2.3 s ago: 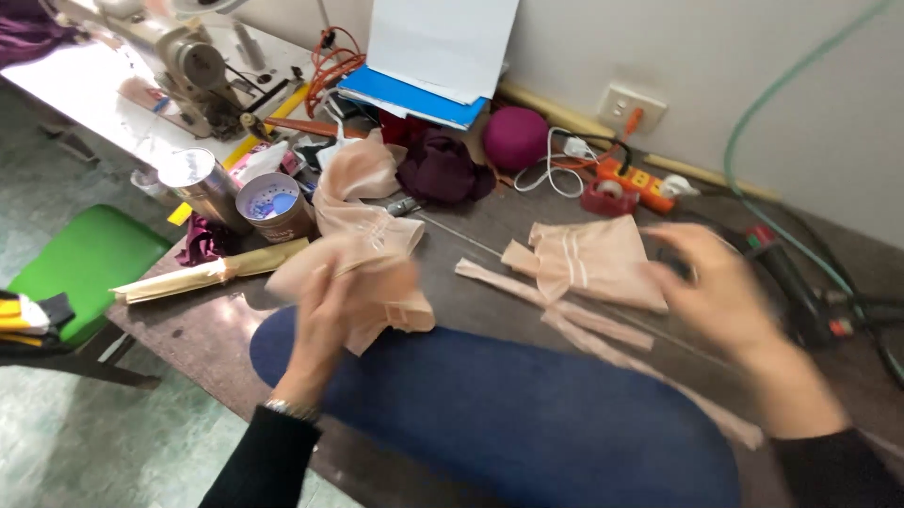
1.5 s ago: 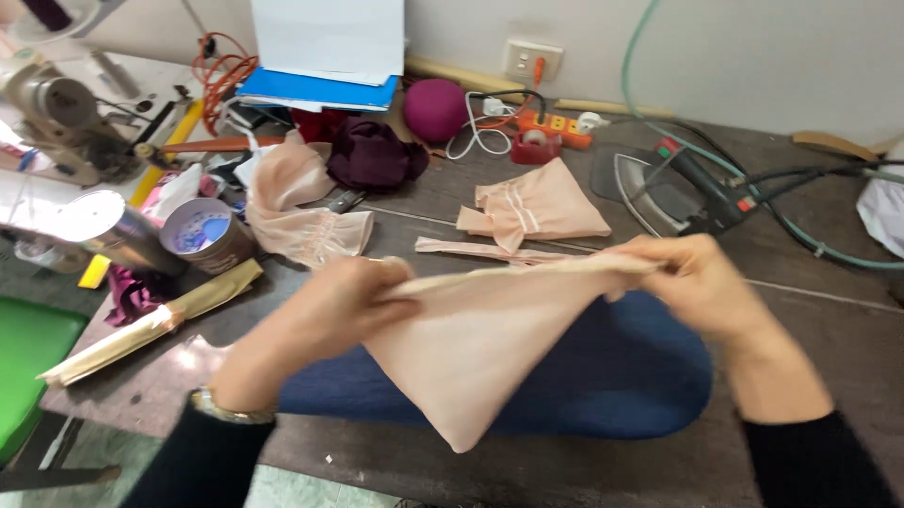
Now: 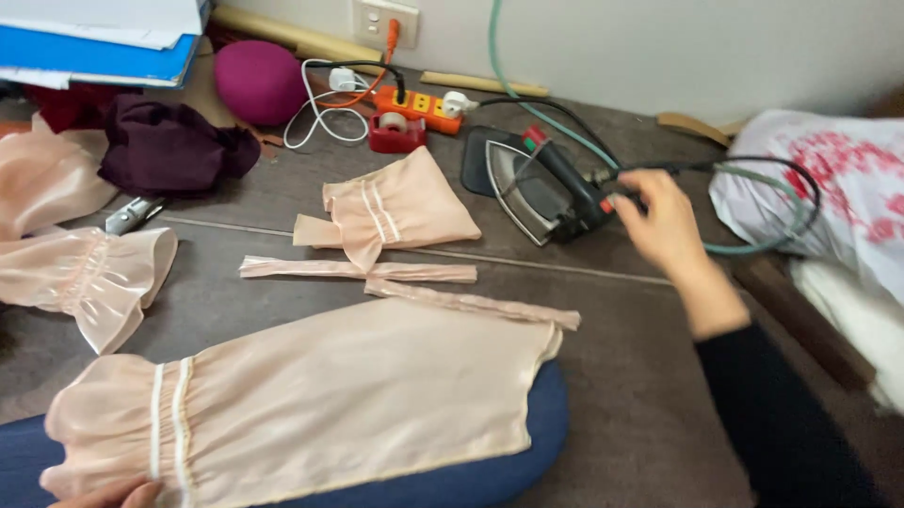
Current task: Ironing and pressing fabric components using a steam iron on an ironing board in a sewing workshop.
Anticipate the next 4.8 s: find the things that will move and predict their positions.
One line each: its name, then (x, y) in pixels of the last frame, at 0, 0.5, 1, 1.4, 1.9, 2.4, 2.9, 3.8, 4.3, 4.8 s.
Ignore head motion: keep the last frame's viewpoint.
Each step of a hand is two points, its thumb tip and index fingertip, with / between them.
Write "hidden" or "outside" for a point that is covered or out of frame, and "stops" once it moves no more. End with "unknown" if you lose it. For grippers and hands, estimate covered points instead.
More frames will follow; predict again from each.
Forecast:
peach sheer sleeve with ruffled cuff: (332, 402) (345, 404) (340, 387) (338, 383) (342, 383) (340, 382) (340, 363) (348, 394) (330, 376) (333, 367)
steam iron with black handle and red knob: (548, 188) (547, 196) (646, 340) (519, 489) outside outside outside (668, 427) outside outside
left hand: (170, 464)/(161, 460) (158, 485)/(137, 486) (178, 470)/(32, 460) (181, 466)/outside (182, 467)/outside (174, 471)/(101, 506) (136, 481)/outside outside outside outside
right hand: (619, 200)/(621, 181) (527, 156)/(548, 180) (673, 276)/(703, 323) (511, 493)/(540, 460) (737, 462)/(739, 466) (524, 479)/(537, 460) outside (687, 405)/(665, 383) outside/(386, 496) outside/(362, 501)

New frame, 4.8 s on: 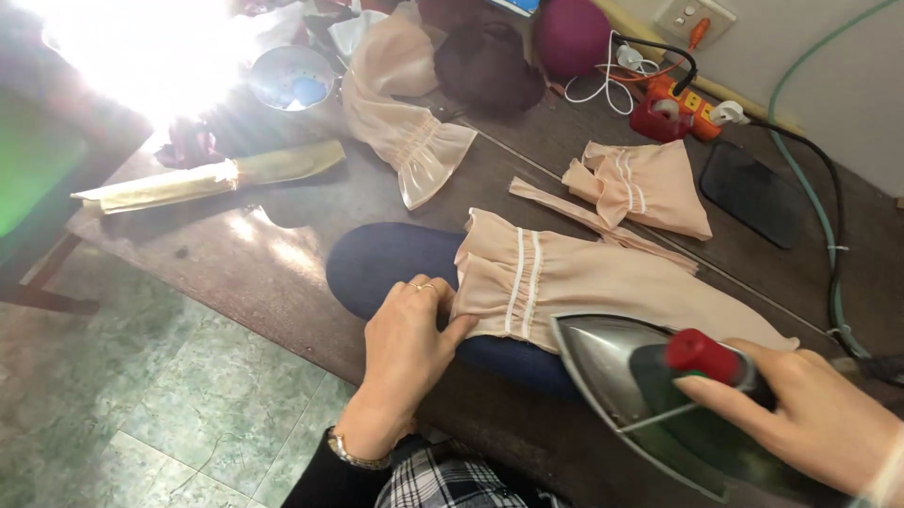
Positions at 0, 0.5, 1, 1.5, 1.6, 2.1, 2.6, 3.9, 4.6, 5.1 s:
peach sheer sleeve with ruffled cuff: (614, 289) (607, 282) (612, 304) (612, 304) (612, 304) (612, 304) (612, 304) (628, 325) (701, 343) (601, 340)
steam iron with black handle and red knob: (678, 398) (621, 381) (549, 370) (768, 439) (803, 461) outside (829, 257) (800, 224) stops
left hand: (472, 321)/(446, 319) (465, 314)/(445, 311) (444, 293)/(423, 287) (448, 311)/(425, 296) (446, 312)/(423, 297) (401, 306)/(382, 292) (376, 308)/(369, 297) (459, 308)/(441, 297) (475, 282)/(466, 287) (374, 289)/(360, 293)
right hand: (688, 383)/(702, 390) (630, 373)/(650, 382) (523, 380)/(587, 374) (748, 427)/(760, 432) (791, 440)/(789, 443) outside (823, 222)/(820, 236) (792, 356)/(781, 374) outside (785, 439)/(778, 447)

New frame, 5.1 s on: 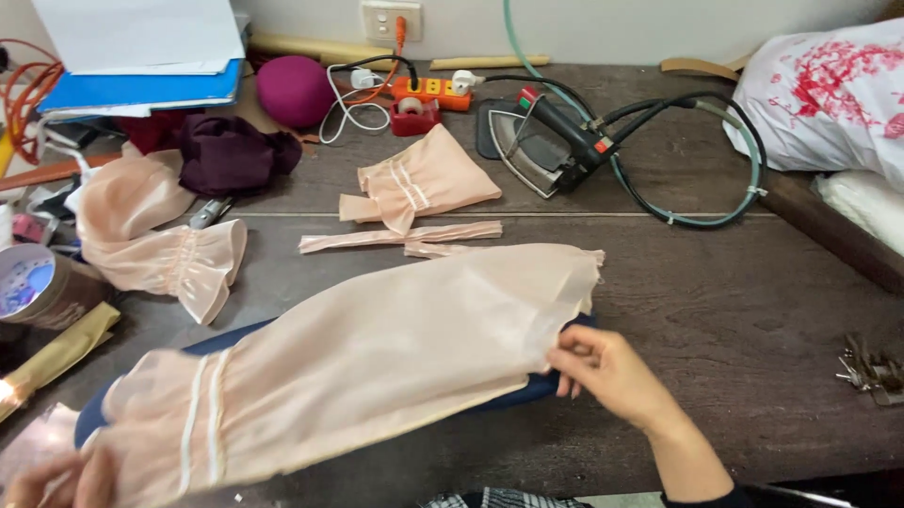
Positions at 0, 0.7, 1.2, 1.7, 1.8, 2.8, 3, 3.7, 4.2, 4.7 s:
peach sheer sleeve with ruffled cuff: (360, 360) (431, 375) (505, 371) (529, 372) (532, 373) (545, 384) (696, 469) (572, 367) (549, 346) (519, 331)
left hand: (109, 442)/(92, 454) (367, 405)/(341, 353) (431, 404)/(426, 333) (486, 260)/(487, 224) (480, 262)/(485, 236) (425, 360)/(419, 358) (383, 396)/(381, 370) (577, 417)/(579, 361) (496, 361)/(488, 332) (494, 354)/(484, 328)
right hand: (547, 357)/(548, 366) (480, 417)/(475, 409) (580, 380)/(591, 372) (592, 373)/(581, 322) (593, 375)/(584, 329) (679, 387)/(672, 383) (778, 422)/(788, 423) (577, 291)/(582, 298) (606, 185)/(604, 176) (528, 114)/(537, 126)

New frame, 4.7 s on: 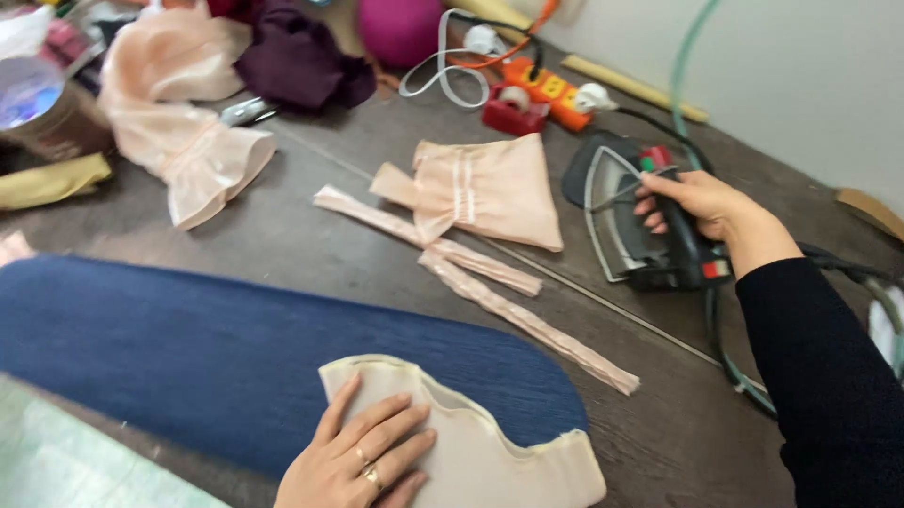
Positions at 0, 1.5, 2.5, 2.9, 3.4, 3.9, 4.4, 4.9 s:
peach sheer sleeve with ruffled cuff: (473, 466) outside (385, 505) outside outside (428, 487) (440, 450) (490, 472)
steam iron with black handle and red knob: (653, 223) outside outside (442, 506) (509, 399) (657, 298) (629, 234) (632, 232)
left hand: (429, 472)/(434, 436) (361, 378)/(330, 394) (353, 380)/(326, 389) (301, 355)/(281, 351) (311, 382)/(257, 368) (329, 385)/(265, 368) (336, 382)/(271, 365) (307, 393)/(262, 380)
right hand: (642, 179)/(644, 196) outside outside outside/(473, 486) (490, 337)/(548, 361) (653, 225)/(684, 286) (635, 179)/(653, 216) outside

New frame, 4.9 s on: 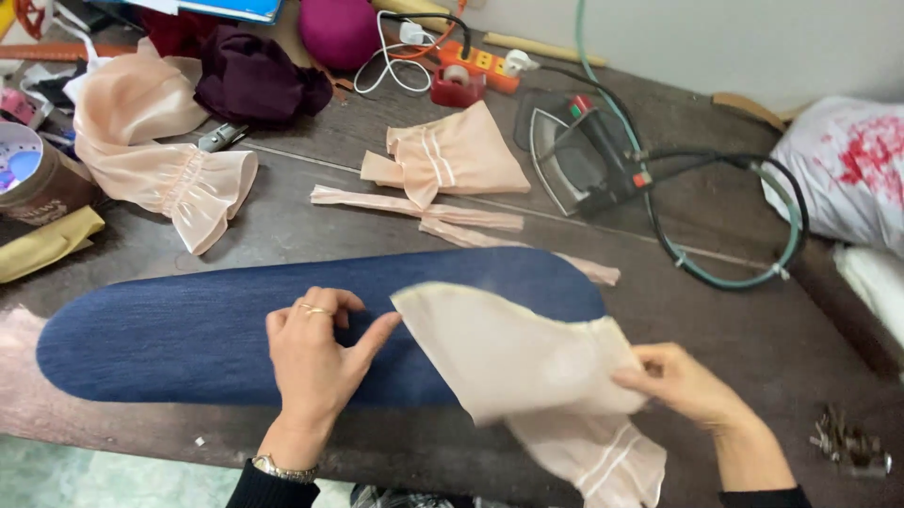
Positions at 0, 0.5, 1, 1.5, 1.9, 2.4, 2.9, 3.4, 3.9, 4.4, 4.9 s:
peach sheer sleeve with ruffled cuff: (537, 374) (625, 340) (392, 288) (373, 296) (338, 279) (394, 339) (401, 344) (388, 336) (369, 293) (388, 283) (372, 295)
left hand: (399, 321)/(357, 324) outside/(547, 416) (255, 282)/(251, 247) (217, 401)/(238, 360) (58, 308)/(68, 305) (106, 306)/(112, 294) (132, 325)/(104, 310) (138, 293)/(133, 316) outside (110, 316)/(109, 341) (102, 340)/(112, 353)
right hand: (614, 377)/(607, 382) (753, 355)/(754, 325) (520, 254)/(506, 252) (597, 296)/(584, 299) (515, 297)/(520, 293) (612, 321)/(613, 324) (581, 332)/(576, 334) (567, 337)/(569, 350) (637, 265)/(635, 278) (582, 337)/(590, 349) (558, 338)/(548, 321)

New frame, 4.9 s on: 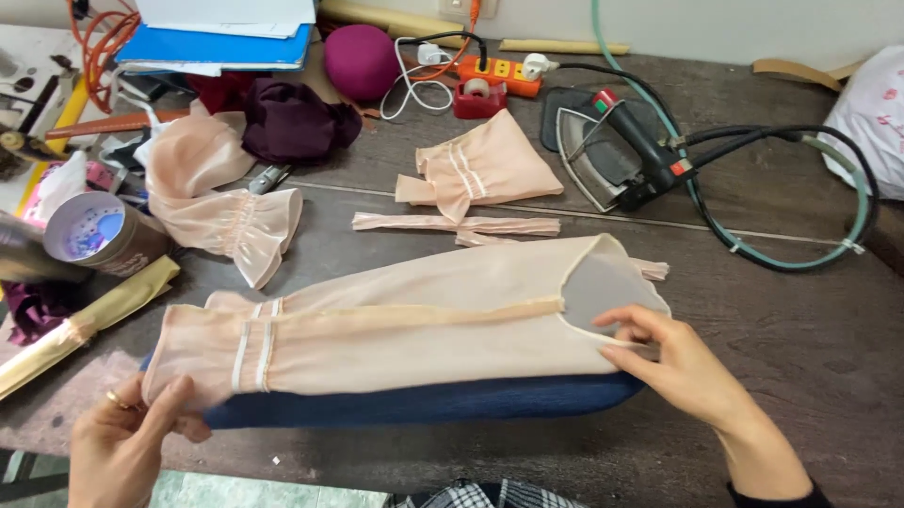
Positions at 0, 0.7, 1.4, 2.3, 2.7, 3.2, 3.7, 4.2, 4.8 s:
peach sheer sleeve with ruffled cuff: (417, 322) (425, 341) (430, 335) (421, 339) (384, 341) (386, 344) (388, 343) (390, 341) (405, 336)
left hand: (188, 383)/(197, 393) (214, 335)/(231, 385) (241, 332)/(228, 349) (253, 313)/(208, 278) (472, 343)/(471, 305) (466, 326)/(488, 310) (476, 334)/(499, 326) (474, 339)/(499, 323) (491, 366)/(518, 329)
right hand: (606, 348)/(593, 331) (598, 364)/(585, 361) (600, 374)/(587, 369) (593, 364)/(587, 361) (586, 318)/(574, 314) (546, 326)/(534, 315) (565, 325)/(544, 318) (561, 321)/(545, 317) (559, 315)/(547, 310)

